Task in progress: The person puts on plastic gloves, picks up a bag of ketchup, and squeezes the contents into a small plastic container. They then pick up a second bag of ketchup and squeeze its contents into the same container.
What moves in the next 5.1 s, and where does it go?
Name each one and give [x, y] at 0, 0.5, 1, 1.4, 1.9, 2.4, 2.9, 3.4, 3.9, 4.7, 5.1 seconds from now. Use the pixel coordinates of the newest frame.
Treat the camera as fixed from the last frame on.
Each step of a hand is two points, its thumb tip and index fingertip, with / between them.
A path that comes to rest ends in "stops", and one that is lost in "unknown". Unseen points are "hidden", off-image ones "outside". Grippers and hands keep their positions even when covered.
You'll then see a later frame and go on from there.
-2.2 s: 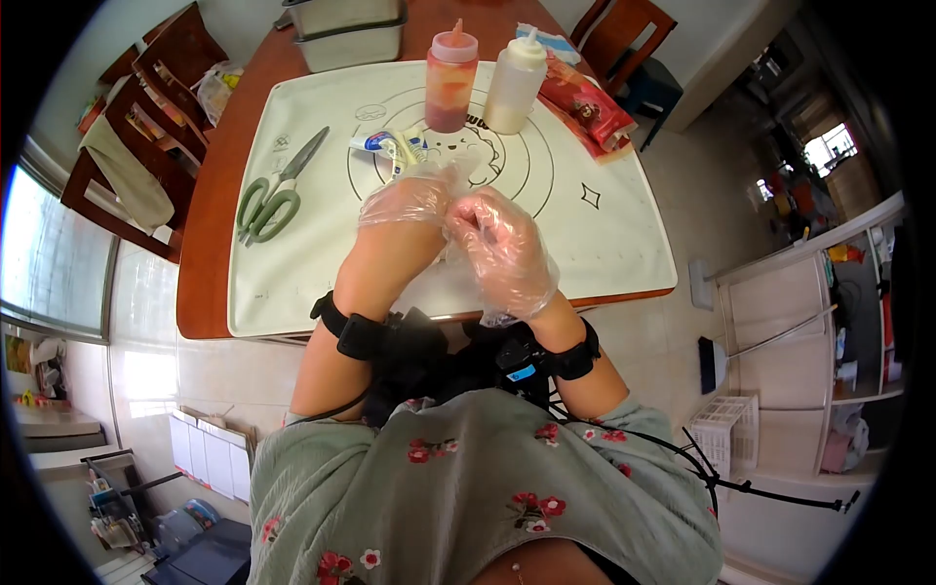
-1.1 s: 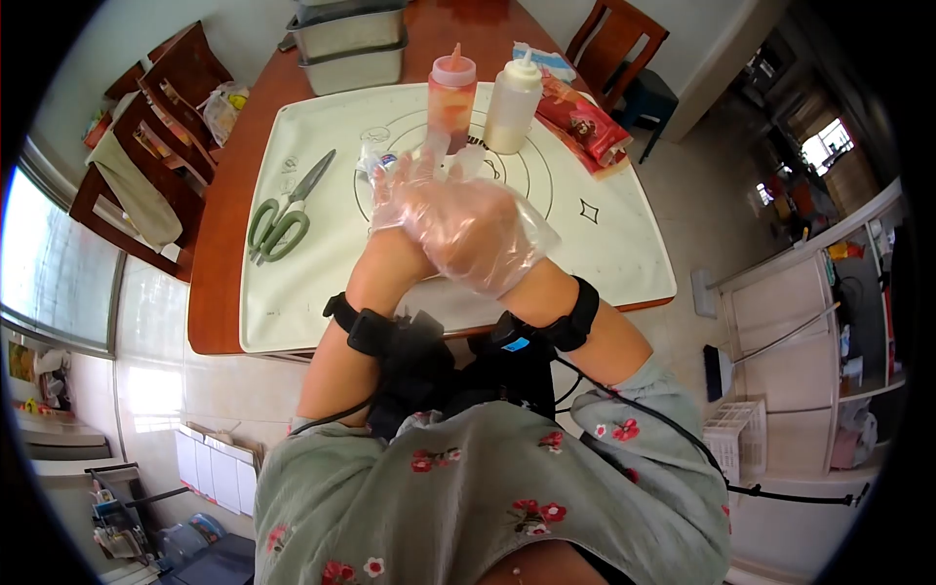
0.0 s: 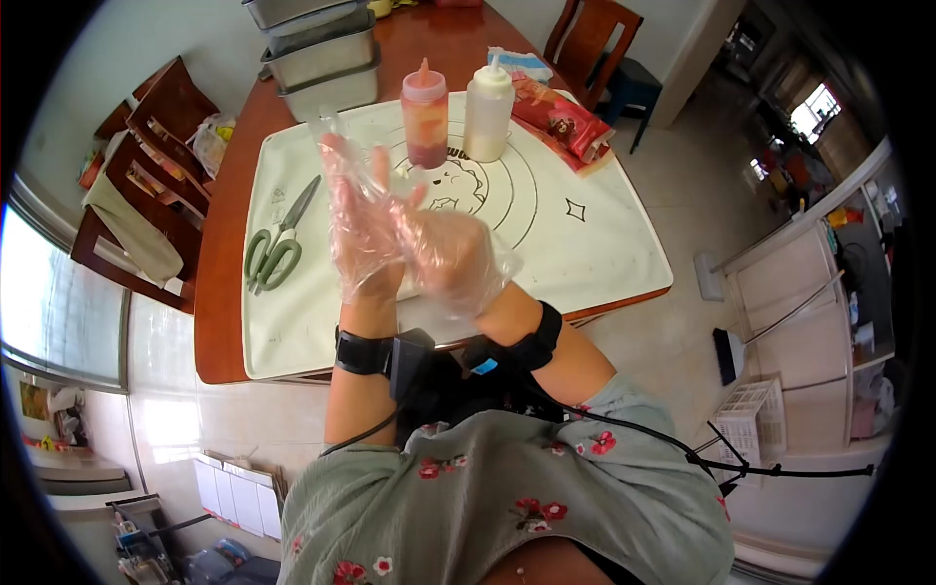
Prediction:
red ketchup squeeze bottle: [426, 129] [426, 129] [426, 129] [426, 129] [426, 129] [426, 129] [427, 116] [457, 186] [518, 229] [508, 222] [504, 224]
translucent ketchup bottle nozzle cap: [424, 83] [424, 83] [424, 83] [424, 83] [424, 83] [424, 83] [427, 80] [442, 115] [514, 179] [508, 180] [506, 190]
cream and blue mayonnaise packets: [401, 200] [401, 200] [401, 200] [401, 200] [401, 200] [401, 200] [390, 187] [394, 169] stops
left hand: [335, 185]/[332, 142] [335, 150]/[336, 148] [302, 165]/[325, 151] [238, 205]/[263, 170] [287, 202]/[336, 156] [353, 200]/[365, 185] [435, 275]/[431, 235] [405, 174]/[393, 123] [547, 211]/[528, 169] [511, 228]/[484, 121] [509, 237]/[497, 133]
right hand: [403, 237]/[391, 197] [385, 256]/[365, 219] [367, 263]/[341, 232] [344, 289]/[332, 264] [342, 223]/[334, 219] [430, 218]/[428, 193] [399, 135]/[456, 98] [459, 212]/[424, 159] [495, 272]/[494, 198] [502, 269]/[489, 193] [501, 276]/[487, 202]

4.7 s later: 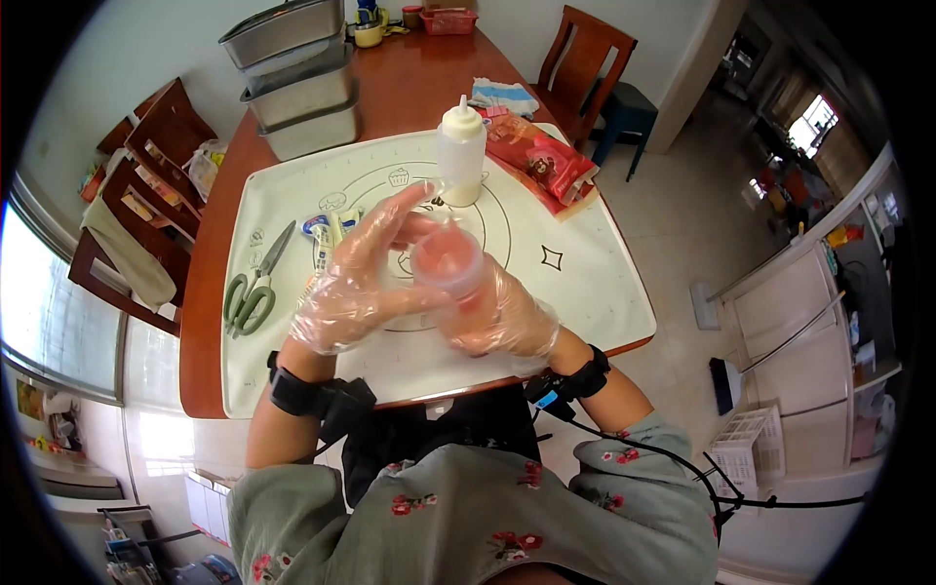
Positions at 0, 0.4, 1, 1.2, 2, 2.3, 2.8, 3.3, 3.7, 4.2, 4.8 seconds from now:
red ketchup squeeze bottle: [459, 290] [460, 288] [467, 301] [469, 293] [478, 287] [483, 279] stops
translucent ketchup bottle nozzle cap: [446, 256] [449, 263] [457, 281] [453, 267] [413, 207] [405, 221] [400, 221] [388, 215] stops
full red ketchup bag: [543, 158] [543, 158] [543, 158] [543, 158] [543, 158] [543, 158] [530, 150] [521, 151] [527, 185] stops
nearly empty red-orange ketchup bag: hidden hidden hidden hidden hidden hidden [518, 168] [518, 168] [518, 168] [521, 126] [666, 165]
left hand: [449, 308]/[426, 186] [452, 314]/[442, 197] [440, 317]/[481, 256] [431, 299]/[451, 239] [430, 236]/[432, 181] [411, 250]/[425, 197] [408, 215]/[404, 211] [383, 296]/[361, 220] [397, 314]/[391, 268] [320, 307]/[361, 359] [565, 430]/[521, 307]
right hand: [449, 343]/[441, 258] [453, 346]/[443, 264] [468, 347]/[448, 265] [466, 339]/[450, 259] [467, 327]/[471, 252] [472, 324]/[476, 246] [549, 195]/[574, 146] [545, 178]/[563, 151] [554, 227]/[559, 186] [553, 165]/[557, 167] [691, 238]/[687, 209]

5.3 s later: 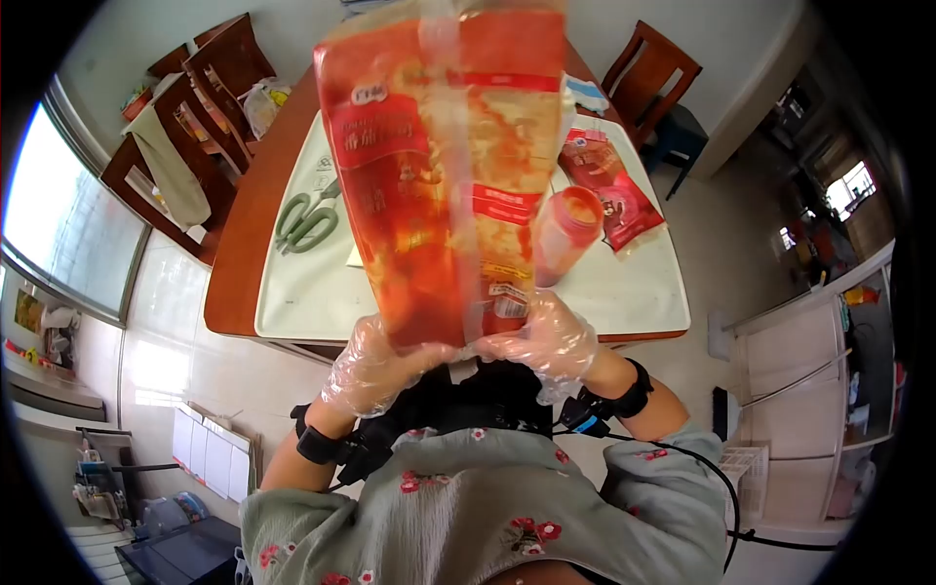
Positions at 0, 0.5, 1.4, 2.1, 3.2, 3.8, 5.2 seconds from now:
nearly empty red-orange ketchup bag: [442, 175] [313, 189] [319, 191] [364, 216] [372, 218] [377, 211] [374, 209]
cream and blue mayonnaise packets: [408, 198] [408, 198] [410, 161] [427, 151] stops
left hand: [449, 346]/[440, 323] [354, 323]/[349, 301] [321, 308]/[322, 284] [352, 299]/[354, 274] [387, 352]/[384, 304] [384, 354]/[380, 302] [367, 253]/[376, 242]
right hand: [482, 347]/[469, 297] [390, 307]/[380, 283] [399, 166]/[417, 158] [400, 276]/[397, 283] [399, 299]/[399, 234] [390, 239]/[412, 178] [413, 310]/[399, 299]

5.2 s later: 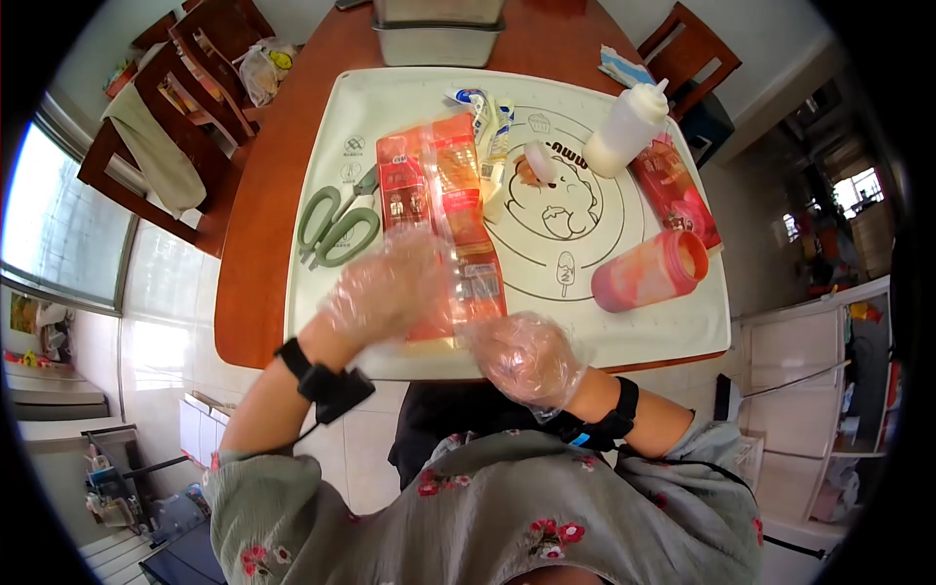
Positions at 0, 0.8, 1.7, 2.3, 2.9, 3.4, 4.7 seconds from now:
nearly empty red-orange ketchup bag: [437, 222] [442, 223] [432, 238] [451, 222] [455, 227] [455, 228] [448, 242]
left hand: [432, 282]/[441, 266] [415, 300]/[417, 282] [430, 278]/[444, 266] [477, 314]/[493, 283] [491, 344]/[502, 317] [490, 298]/[508, 279] [432, 295]/[440, 264]
right hand: [490, 352]/[477, 342] [496, 356]/[480, 346] [488, 368]/[479, 359] [496, 366]/[486, 350] [501, 370]/[488, 360] [503, 371]/[493, 362] [506, 376]/[493, 363]

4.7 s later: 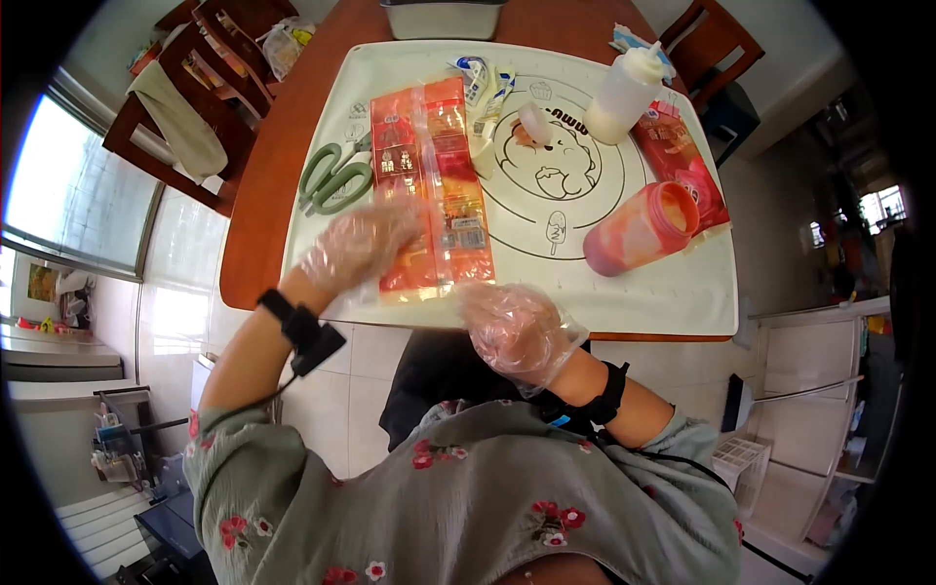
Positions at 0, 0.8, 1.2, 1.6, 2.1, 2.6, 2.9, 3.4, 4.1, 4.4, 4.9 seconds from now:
nearly empty red-orange ketchup bag: [430, 187] [430, 191] [432, 191] [427, 193] [420, 262] [426, 252] [423, 257] [417, 259] [416, 271] stops
left hand: [413, 238]/[424, 210] [376, 262]/[384, 246] [403, 203]/[401, 183] [389, 249]/[363, 215] [434, 374]/[429, 321] [419, 363]/[444, 331] [423, 364]/[443, 332] [423, 369]/[438, 336] [423, 374]/[434, 343] stops
right hand: [484, 325]/[468, 308] [485, 320]/[472, 305] [483, 327]/[469, 304] [452, 221]/[449, 203] [462, 333]/[447, 294] [479, 250]/[466, 221] [448, 303]/[429, 276] [428, 277]/[409, 258] [404, 263]/[380, 243] [399, 301]/[371, 286] [417, 265]/[392, 238]

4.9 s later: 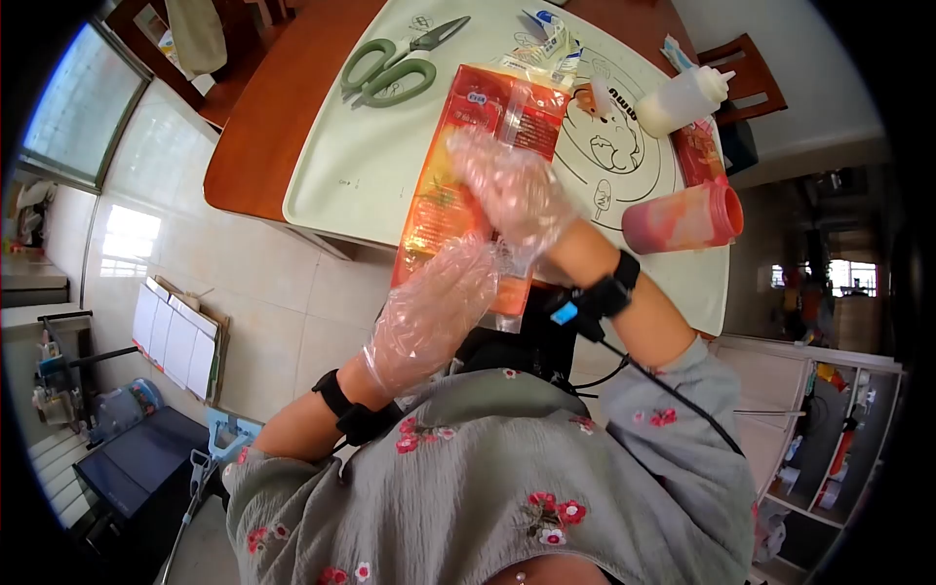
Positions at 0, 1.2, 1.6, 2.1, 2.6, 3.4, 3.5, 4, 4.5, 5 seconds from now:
nearly empty red-orange ketchup bag: [480, 193] [489, 191] [481, 197] [468, 204] [469, 183] [461, 190] [459, 190] [450, 202] [441, 206] [440, 241]
left hand: [468, 312]/[496, 283] [436, 268]/[451, 277] [441, 284]/[454, 294] [410, 292]/[421, 262] [433, 250]/[415, 226] [410, 233]/[403, 229] [397, 228]/[405, 227] [393, 240]/[404, 237] [387, 246]/[405, 239] [393, 283]/[384, 260]
right hand: [475, 191]/[454, 155] [410, 201]/[437, 114] [403, 216]/[419, 133] [418, 240]/[415, 169] [404, 264]/[371, 221] [409, 277]/[371, 230] [408, 275]/[372, 225] [407, 274]/[379, 218] [407, 266]/[383, 203] [405, 311]/[372, 244]

